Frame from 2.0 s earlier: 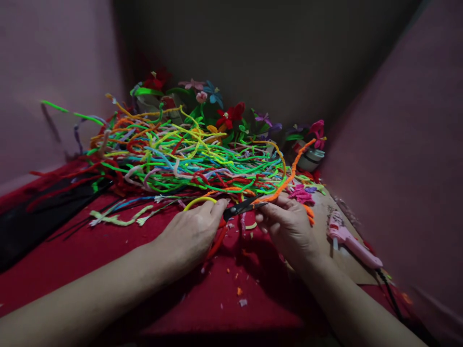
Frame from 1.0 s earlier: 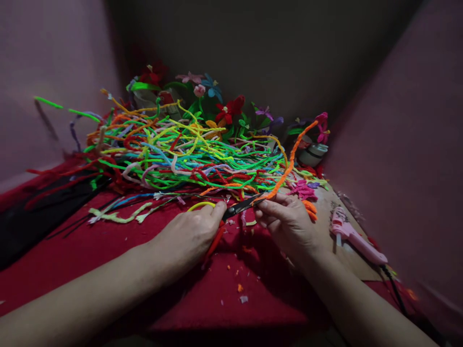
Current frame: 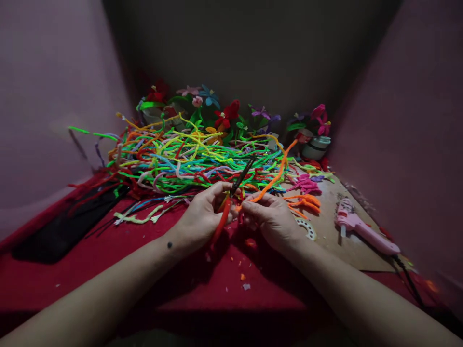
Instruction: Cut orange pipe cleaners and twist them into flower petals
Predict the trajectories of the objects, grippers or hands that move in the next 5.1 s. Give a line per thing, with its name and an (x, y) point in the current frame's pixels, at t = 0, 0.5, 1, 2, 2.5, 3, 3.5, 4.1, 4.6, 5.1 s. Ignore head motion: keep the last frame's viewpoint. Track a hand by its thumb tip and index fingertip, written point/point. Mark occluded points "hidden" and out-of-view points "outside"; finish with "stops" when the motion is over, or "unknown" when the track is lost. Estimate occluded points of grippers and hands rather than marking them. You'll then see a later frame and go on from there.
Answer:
scissors with red and yellow handles: (229, 197) (225, 195) (227, 198) (224, 194) (226, 196) (226, 203) (227, 207) stops
orange pipe cleaner: (281, 171) (300, 159) (319, 184) (303, 161) (279, 155) (290, 156) (298, 154) (297, 153) (294, 153) (293, 155)
right hand: (245, 204)/(247, 205) (244, 206)/(244, 204) (245, 208)/(243, 208) (251, 202)/(256, 196) (245, 206)/(245, 204) (253, 194)/(252, 196) (259, 191)/(259, 192) (257, 196)/(257, 195) stops

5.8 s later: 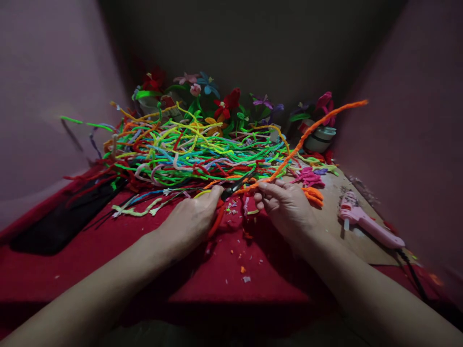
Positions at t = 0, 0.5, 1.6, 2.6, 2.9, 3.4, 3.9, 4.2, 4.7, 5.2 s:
scissors with red and yellow handles: (222, 198) (179, 215) (169, 216) stops
orange pipe cleaner: (299, 147) (298, 167) (224, 196) (246, 190) (248, 188) (246, 181) (254, 188) (253, 178) (249, 179) (246, 179)
left hand: (212, 207)/(221, 195) (199, 207)/(206, 196) (160, 154)/(168, 151) (235, 190)/(236, 182) (248, 179)/(246, 177) (244, 174)/(241, 175) (256, 184)/(252, 187) (259, 176)/(257, 179) (255, 173)/(252, 181) (251, 172)/(251, 175)
right hand: (260, 184)/(261, 186) (259, 187)/(261, 187) (285, 168)/(269, 164) (308, 154)/(302, 150) (271, 186)/(271, 165) (263, 187)/(257, 176) (261, 186)/(251, 181) (252, 193)/(243, 200) (254, 196)/(245, 203) (246, 203)/(243, 207)

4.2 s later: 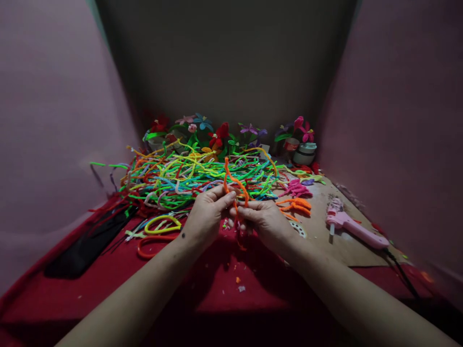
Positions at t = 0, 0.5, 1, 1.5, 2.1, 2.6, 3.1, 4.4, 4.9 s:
orange pipe cleaner: (237, 196) (234, 197) (232, 197) (232, 201) (228, 201) (232, 194) (225, 195) (238, 199) (231, 209)
left hand: (240, 193)/(241, 196) (237, 192)/(236, 198) (234, 191)/(235, 194) (236, 193)/(234, 201) (228, 177)/(223, 184) (230, 199)/(231, 198) (231, 196)/(230, 195) (232, 209)/(230, 213) (235, 208)/(230, 215)
right hand: (237, 208)/(231, 215) (238, 210)/(233, 217) (235, 217)/(233, 221) (232, 213)/(239, 219) (228, 222)/(236, 228) (233, 210)/(237, 215) (228, 206)/(228, 210) (237, 215)/(238, 218) (240, 213)/(237, 221)

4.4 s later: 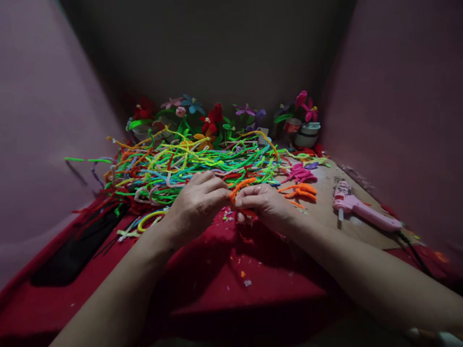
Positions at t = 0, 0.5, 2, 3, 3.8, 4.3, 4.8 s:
orange pipe cleaner: (237, 189) (230, 201) (224, 195) (234, 204) (234, 201) (234, 203) (237, 211)
left hand: (231, 200)/(230, 205) (235, 200)/(230, 208) (229, 195)/(219, 205) (231, 197)/(232, 205) (236, 193)/(234, 201) (235, 189)/(234, 195) (240, 192)/(235, 201)
right hand: (238, 207)/(240, 210) (241, 205)/(239, 214) (237, 200)/(227, 195) (229, 206)/(235, 218) (227, 207)/(232, 220) (226, 205)/(231, 218) (230, 208)/(238, 214)

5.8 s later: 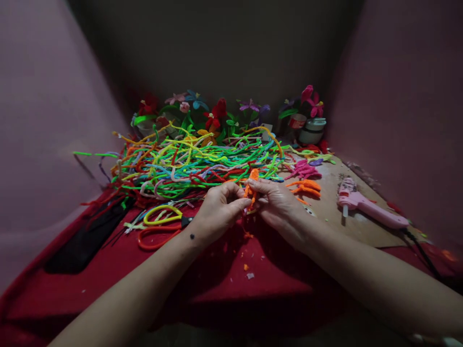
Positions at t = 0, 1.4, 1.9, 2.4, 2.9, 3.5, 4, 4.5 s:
left hand: (254, 202)/(245, 203) (248, 205)/(245, 209) (249, 202)/(244, 207) (244, 199)/(239, 200) (242, 197)/(245, 195) (241, 201)/(245, 202) (243, 200)/(242, 207) (248, 200)/(240, 205)
right hand: (247, 182)/(253, 186) (246, 184)/(251, 186) (246, 182)/(248, 184) (248, 192)/(247, 188) (244, 195)/(241, 191) (243, 198)/(243, 196) (247, 200)/(249, 200) (241, 201)/(247, 202)

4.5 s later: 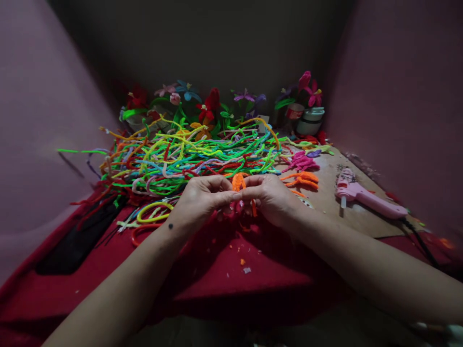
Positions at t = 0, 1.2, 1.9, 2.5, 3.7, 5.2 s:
orange pipe cleaner: (239, 184) (240, 185) (241, 185) (243, 182) (235, 172) (236, 175)
left hand: (242, 195)/(234, 200) (246, 200)/(233, 188) (239, 207)/(238, 205) (241, 198)/(239, 203) (237, 187)/(232, 188) (244, 191)/(240, 187)
right hand: (235, 196)/(241, 196) (236, 188)/(239, 187) (240, 187)/(242, 184) (239, 186)/(243, 185) (241, 178)/(247, 179) (240, 183)/(244, 186)

